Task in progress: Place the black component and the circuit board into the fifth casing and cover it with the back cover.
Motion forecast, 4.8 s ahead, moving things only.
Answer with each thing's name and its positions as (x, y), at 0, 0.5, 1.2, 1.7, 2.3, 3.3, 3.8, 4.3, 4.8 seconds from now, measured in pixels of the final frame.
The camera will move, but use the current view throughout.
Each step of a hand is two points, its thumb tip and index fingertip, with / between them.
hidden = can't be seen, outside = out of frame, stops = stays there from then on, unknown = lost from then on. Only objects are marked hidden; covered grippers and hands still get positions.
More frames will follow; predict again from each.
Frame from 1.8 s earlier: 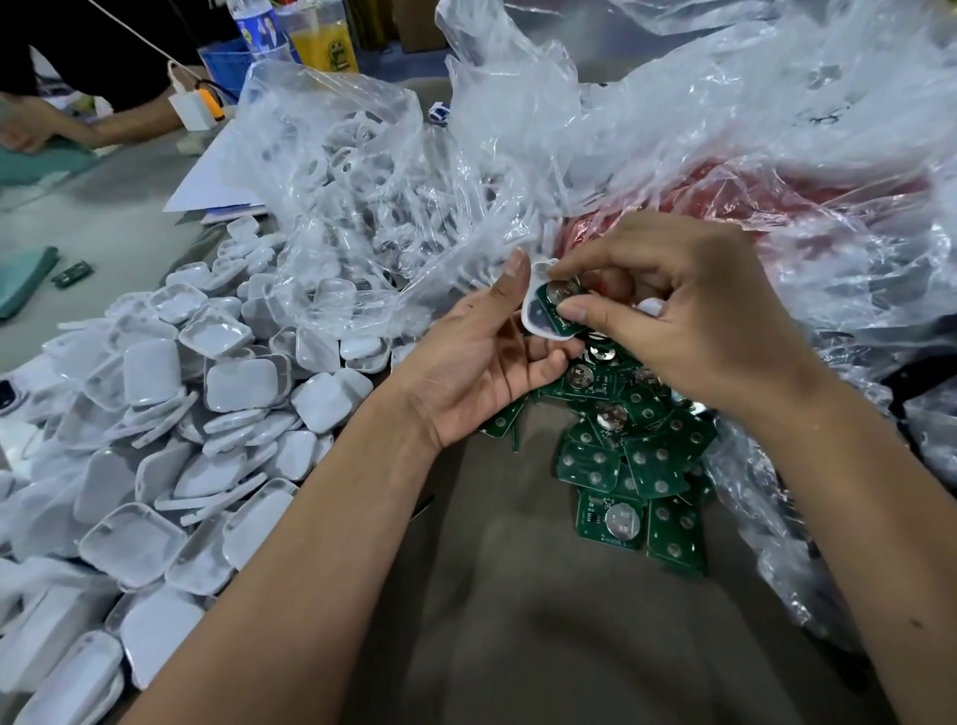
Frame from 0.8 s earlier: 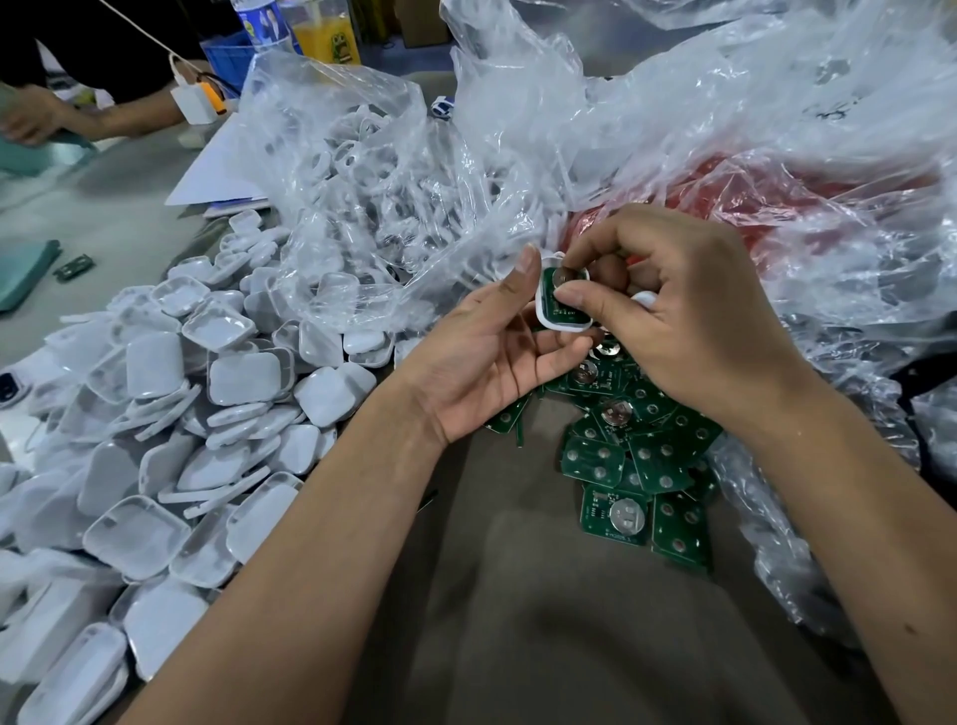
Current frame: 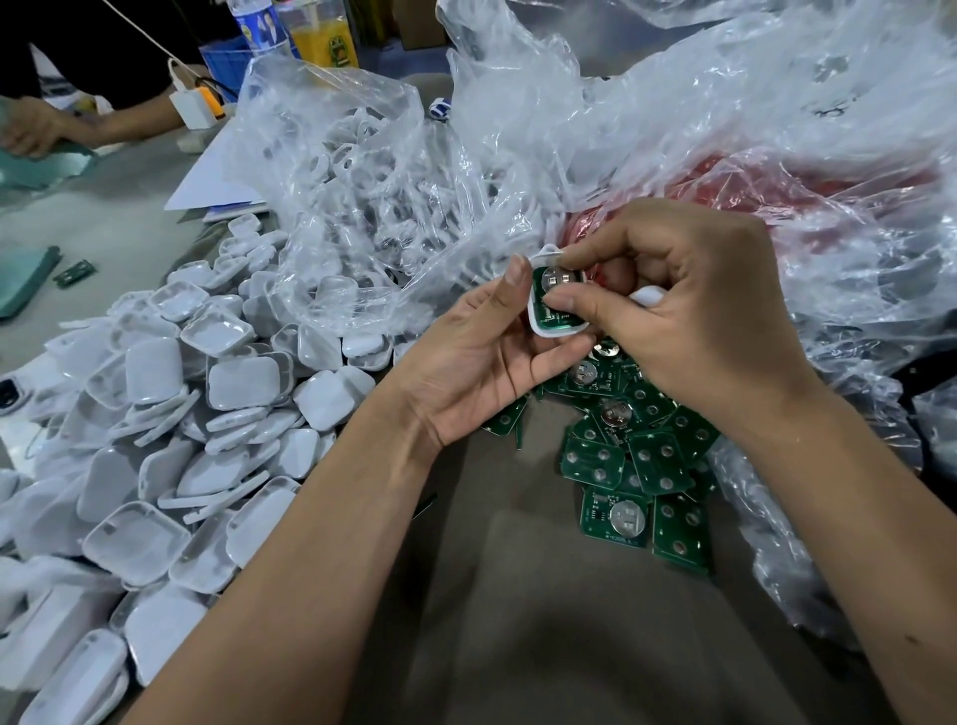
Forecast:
right hand: (553, 289)/(572, 264) (549, 280)/(583, 241) (556, 283)/(570, 254) (556, 284)/(562, 254) (554, 282)/(557, 260) (557, 283)/(560, 258) (557, 280)/(560, 258) (559, 277)/(589, 246) (559, 279)/(572, 256)

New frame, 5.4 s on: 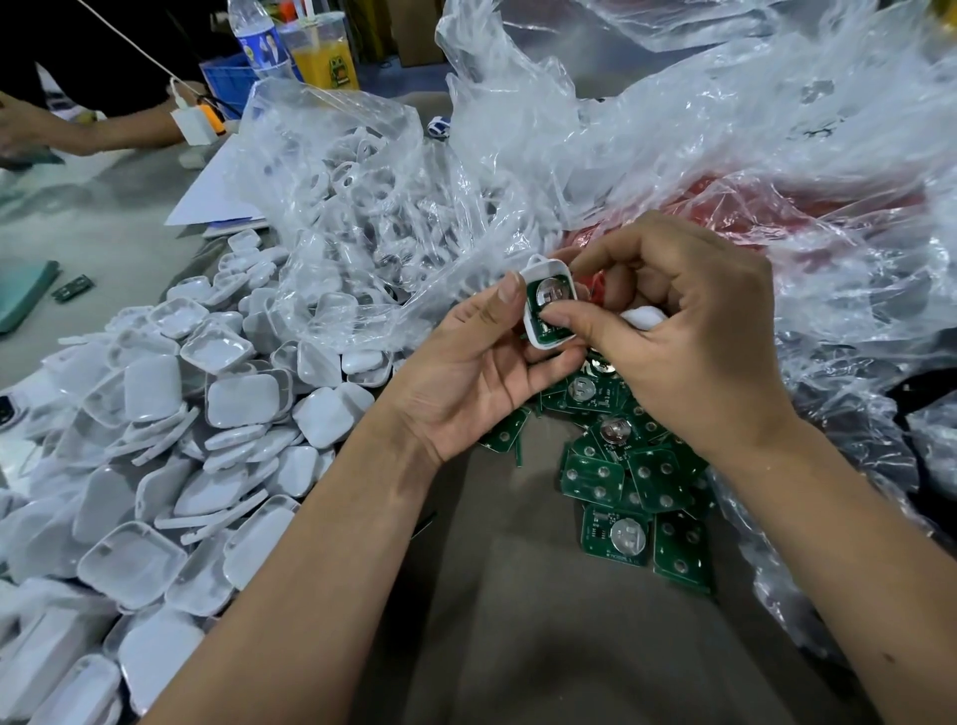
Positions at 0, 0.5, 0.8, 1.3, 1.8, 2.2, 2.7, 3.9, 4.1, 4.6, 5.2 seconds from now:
left hand: (534, 281)/(575, 277) (532, 279)/(577, 273) (530, 279)/(580, 273) (528, 276)/(581, 287) (528, 287)/(580, 307) (530, 286)/(584, 312) (524, 284)/(583, 306) (532, 289)/(585, 307) (530, 289)/(581, 283) (532, 303)/(559, 251) (539, 308)/(562, 256)
right hand: (551, 299)/(584, 273) (554, 299)/(576, 284) (556, 301)/(577, 290) (548, 306)/(574, 294) (543, 320)/(568, 308) (541, 315)/(566, 306) (540, 315)/(550, 288) (546, 313)/(587, 286) (546, 309)/(602, 276) (553, 285)/(566, 259) (547, 300)/(560, 271)

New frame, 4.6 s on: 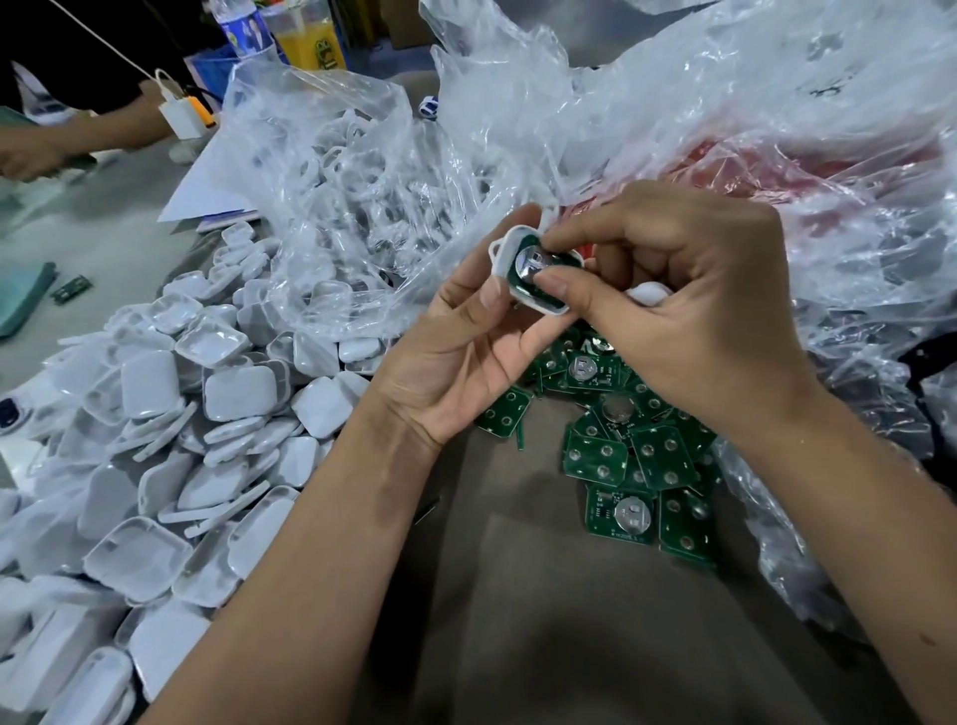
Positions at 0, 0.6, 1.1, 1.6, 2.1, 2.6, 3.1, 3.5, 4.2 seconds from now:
white plastic casing with loop: (535, 271) (535, 272) (535, 271) (539, 272) (546, 274) (553, 275) (539, 262) (541, 285) (549, 289)
green circuit board with coin battery: (544, 272) (545, 273) (544, 274) (542, 276) (547, 279) (554, 278) (541, 266) (545, 287) (552, 292)
white plastic back cover: (648, 294) (641, 297) (642, 292) (645, 292) (640, 293) (633, 309) (661, 298) (638, 301) (635, 297)
left hand: (525, 280)/(553, 226) (534, 285)/(556, 231) (532, 284)/(550, 233) (531, 281)/(563, 239) (537, 268)/(572, 247) (539, 272)/(585, 245) (503, 249)/(566, 224) (505, 244)/(574, 277) (512, 252)/(575, 283)
right hand: (548, 261)/(561, 233) (542, 277)/(555, 247) (547, 268)/(553, 252) (540, 264)/(565, 262) (535, 267)/(589, 273) (586, 188)/(614, 247) (622, 179)/(624, 194) (541, 288)/(549, 256) (546, 283)/(561, 265)

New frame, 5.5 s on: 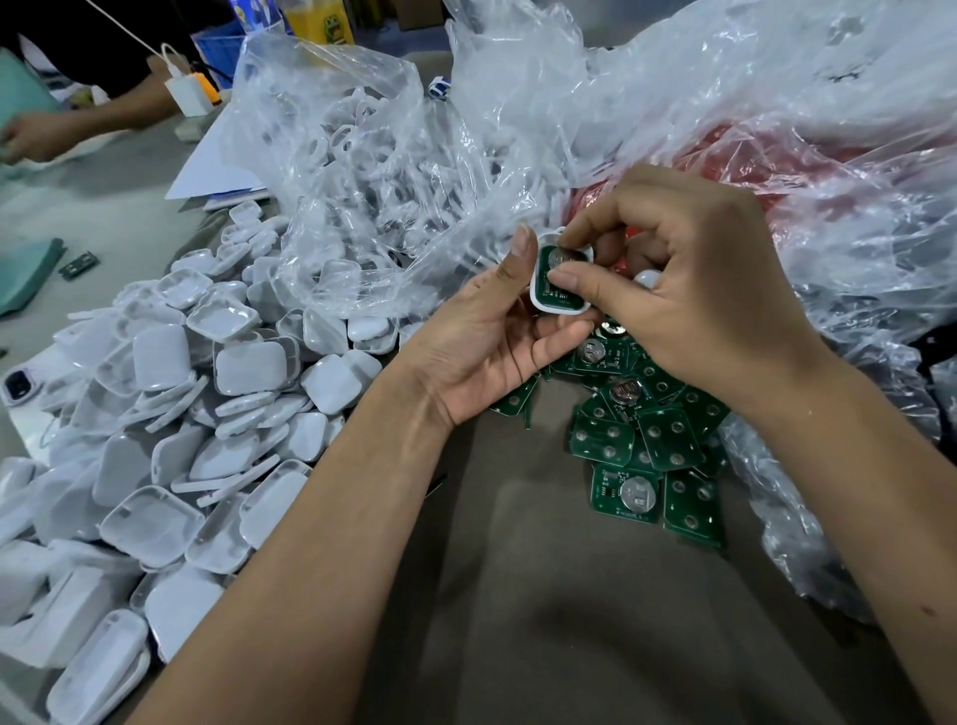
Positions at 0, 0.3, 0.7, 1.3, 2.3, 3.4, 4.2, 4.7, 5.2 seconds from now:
white plastic casing with loop: (561, 272) (560, 272) (559, 273) (557, 274) (559, 270) (548, 252) (552, 255) (556, 260) (557, 264)
green circuit board with coin battery: (562, 277) (561, 277) (560, 277) (560, 277) (562, 274) (553, 256) (557, 259) (560, 263) (562, 270)
left hand: (528, 233)/(585, 264) (525, 236)/(585, 264) (525, 233)/(587, 265) (523, 234)/(587, 269) (525, 234)/(590, 261) (535, 246)/(573, 203) (543, 256)/(577, 212) (545, 264)/(579, 219) (548, 263)/(581, 233)
right hand: (561, 271)/(577, 251) (562, 270)/(577, 251) (560, 274)/(576, 253) (559, 269)/(572, 248) (558, 268)/(578, 253) (569, 243)/(572, 217) (550, 267)/(565, 235) (552, 272)/(567, 241) (552, 275)/(567, 248)

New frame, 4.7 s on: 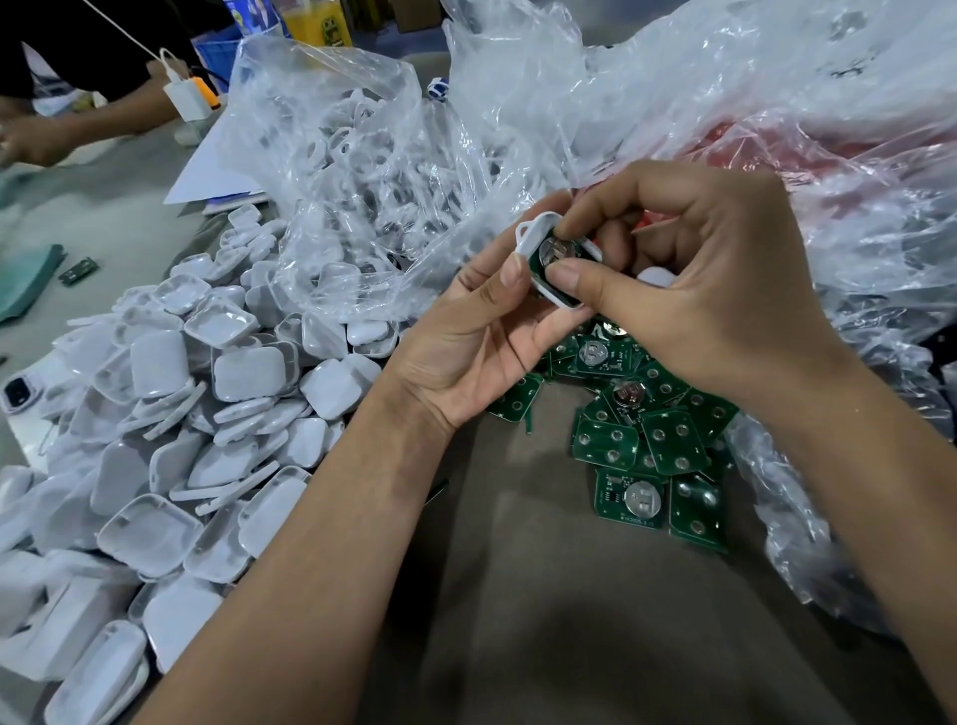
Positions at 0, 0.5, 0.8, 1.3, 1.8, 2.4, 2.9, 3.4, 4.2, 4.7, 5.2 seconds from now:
white plastic casing with loop: (556, 262) (558, 266) (557, 267) (560, 266) (547, 261) (547, 256) (554, 267) (557, 267) (538, 255) (546, 264) (548, 265)
green circuit board with coin battery: (561, 265) (562, 272) (561, 273) (564, 272) (553, 265) (548, 263) (555, 271) (558, 272) (536, 261) (544, 269) (549, 268)
left hand: (546, 266)/(580, 219) (548, 265)/(582, 234) (542, 266)/(579, 230) (552, 265)/(580, 227) (543, 259)/(579, 207) (522, 220)/(586, 224) (522, 229)/(578, 259) (521, 227)/(586, 254) (489, 213)/(581, 248) (512, 218)/(587, 252) (508, 214)/(581, 263)
right hand: (553, 274)/(567, 242) (553, 277)/(568, 249) (551, 276)/(566, 247) (553, 278)/(564, 249) (552, 267)/(566, 238) (553, 249)/(566, 238) (549, 260)/(563, 248) (551, 262)/(574, 236) (568, 229)/(577, 212) (552, 256)/(562, 215) (556, 262)/(565, 237)

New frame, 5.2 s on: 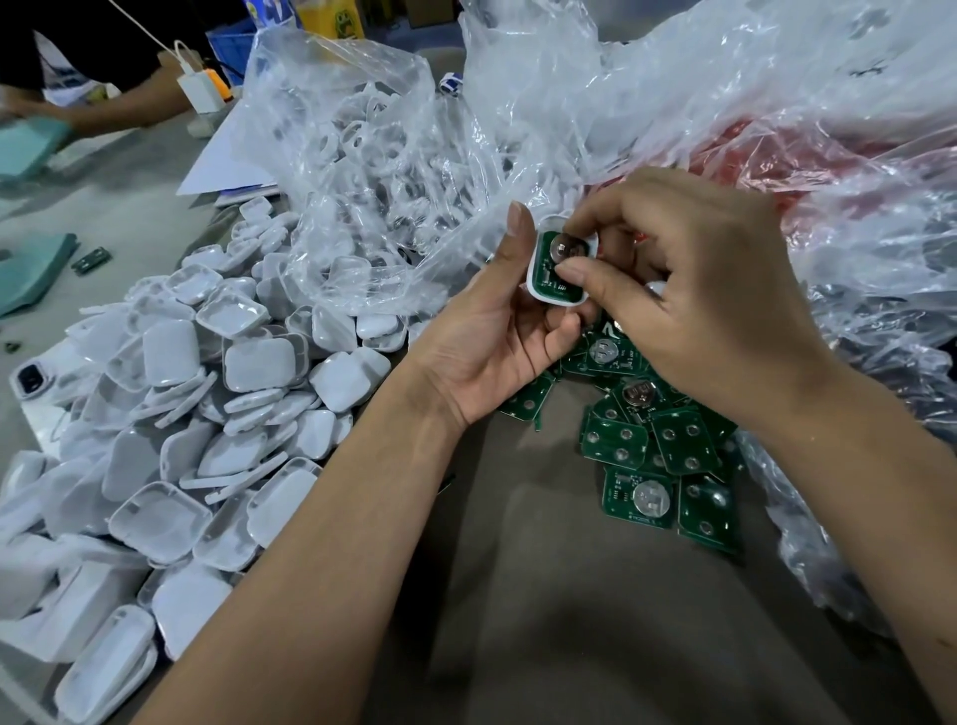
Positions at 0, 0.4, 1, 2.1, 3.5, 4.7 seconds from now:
white plastic casing with loop: (561, 262) (557, 260) (559, 261) (564, 267) (564, 254) (555, 241)
green circuit board with coin battery: (562, 265) (570, 251) (567, 261) (568, 271) (565, 259) (571, 239)
white plastic back cover: (656, 288) (656, 287) (657, 284) (655, 291) (642, 324) (619, 324)
left hand: (522, 210)/(594, 260) (523, 207)/(595, 255) (523, 211)/(596, 255) (538, 222)/(600, 252) (527, 219)/(592, 238) (567, 259)/(572, 198)
right hand: (569, 259)/(579, 234) (582, 244)/(590, 224) (576, 253)/(588, 232) (579, 266)/(589, 248) (569, 248)/(587, 216) (572, 244)/(578, 218)

